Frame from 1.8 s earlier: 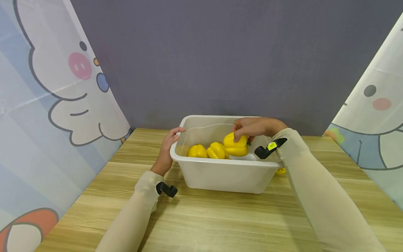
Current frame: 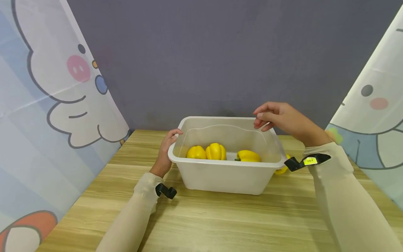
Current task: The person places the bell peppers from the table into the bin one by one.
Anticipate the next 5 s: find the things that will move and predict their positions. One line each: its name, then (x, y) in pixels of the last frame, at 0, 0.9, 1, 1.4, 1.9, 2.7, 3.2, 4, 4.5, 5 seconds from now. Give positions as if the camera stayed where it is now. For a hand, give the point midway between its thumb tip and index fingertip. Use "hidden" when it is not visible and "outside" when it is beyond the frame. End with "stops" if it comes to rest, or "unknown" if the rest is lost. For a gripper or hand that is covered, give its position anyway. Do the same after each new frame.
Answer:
right hand: (258, 115) (280, 125) (282, 125) (286, 130) (290, 131) (291, 136) (291, 141) (288, 147) (287, 149) (287, 153)

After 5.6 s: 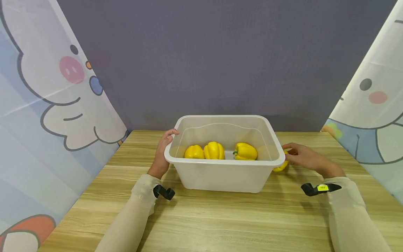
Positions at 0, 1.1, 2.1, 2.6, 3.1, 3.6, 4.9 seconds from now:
yellow bell pepper: (283, 165) (285, 161) (285, 157) (285, 152) (285, 148) (286, 144) (290, 136)
right hand: (284, 154) (282, 156) (282, 151) (283, 148) (285, 144) (288, 139) (296, 130)

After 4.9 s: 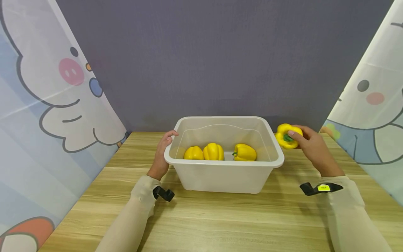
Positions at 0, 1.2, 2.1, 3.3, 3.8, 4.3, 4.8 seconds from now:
yellow bell pepper: (288, 137) (293, 130) (294, 125) (280, 128) (278, 129) (273, 133) (270, 136)
right hand: (295, 131) (302, 123) (302, 119) (286, 121) (284, 121) (277, 123) (274, 125)

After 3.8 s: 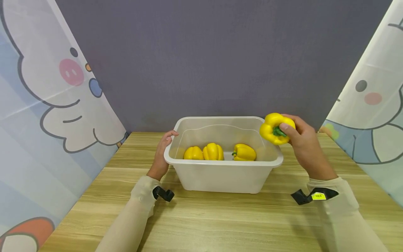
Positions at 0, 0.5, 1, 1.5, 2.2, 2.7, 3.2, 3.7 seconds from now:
yellow bell pepper: (277, 129) (272, 133) (270, 137) (267, 137) (269, 132) (268, 130) (256, 120) (253, 119)
right hand: (283, 121) (276, 123) (273, 125) (271, 126) (271, 122) (267, 119) (256, 111) (251, 112)

